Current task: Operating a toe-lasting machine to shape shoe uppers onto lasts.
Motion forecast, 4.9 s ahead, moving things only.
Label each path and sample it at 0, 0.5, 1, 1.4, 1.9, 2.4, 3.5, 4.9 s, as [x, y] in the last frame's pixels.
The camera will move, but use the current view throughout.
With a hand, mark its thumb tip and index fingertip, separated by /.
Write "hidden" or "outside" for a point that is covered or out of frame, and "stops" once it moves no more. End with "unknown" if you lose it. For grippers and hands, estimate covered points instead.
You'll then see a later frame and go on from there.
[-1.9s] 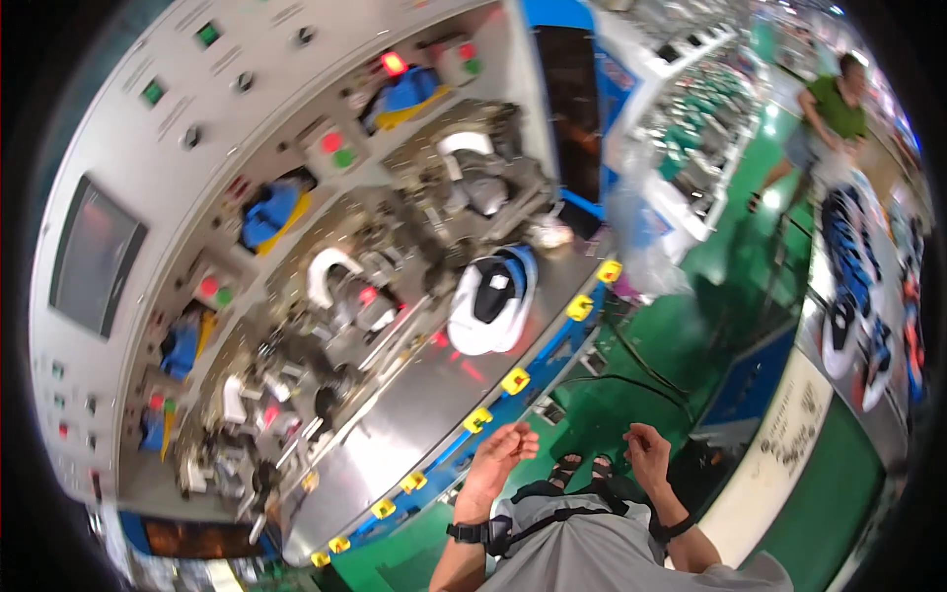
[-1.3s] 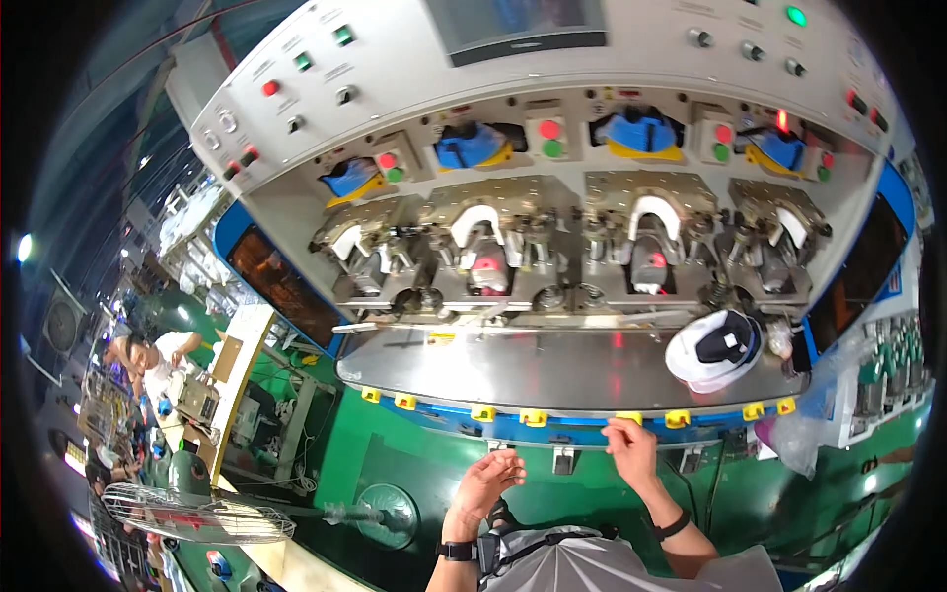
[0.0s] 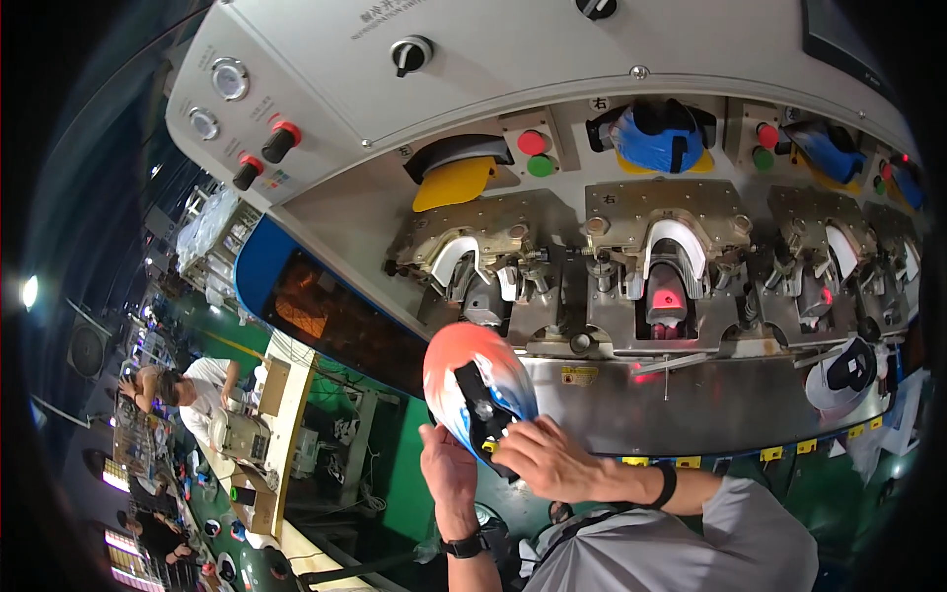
orange, white and blue shoe upper: [478, 392] [476, 355] [475, 322] [475, 327] [478, 328] [479, 326] [490, 336] [477, 327]
orange, white and blue shoe upper: [657, 139] [657, 139] [657, 139] [657, 139] [657, 139] [657, 139] [657, 139] [659, 354]
left hand: [419, 427]/[452, 410] [449, 360]/[463, 355] [454, 324]/[462, 328] [452, 330]/[460, 332] [456, 329]/[464, 330] [458, 330]/[465, 331] [464, 333]/[473, 330] [614, 343]/[628, 339]
right hand: [519, 470]/[503, 458] [528, 369]/[518, 387] [513, 342]/[512, 359] [515, 345]/[512, 359] [517, 342]/[513, 357] [519, 341]/[516, 357] [522, 347]/[519, 357] [709, 368]/[695, 387]

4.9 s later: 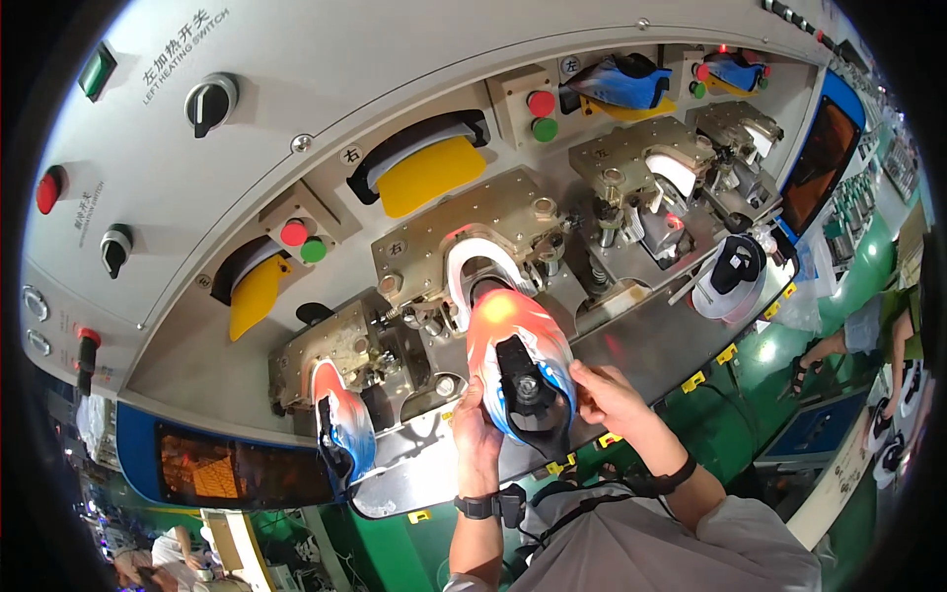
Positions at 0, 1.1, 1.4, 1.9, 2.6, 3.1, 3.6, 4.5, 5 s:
orange, white and blue shoe upper: [521, 369] [513, 341] [513, 340] [514, 341] [520, 345] stops
orange, white and blue shoe upper: [620, 83] [620, 83] [620, 83] [620, 83] [620, 83] [632, 82] [683, 288] [663, 261] [660, 260]
left hand: [472, 378]/[486, 366] [470, 348]/[479, 347] [471, 350]/[479, 349] [468, 349]/[476, 344] [477, 348]/[487, 340] [456, 438]/[466, 429] [636, 324]/[642, 310] [629, 280]/[634, 275] [627, 277]/[632, 274]
right hand: [576, 360]/[572, 383] [563, 330]/[567, 352] [562, 331]/[567, 351] [562, 332]/[564, 350] [565, 336]/[566, 356] [649, 82]/[648, 60] [755, 338]/[752, 324] [704, 247]/[704, 265] [701, 250]/[702, 266]

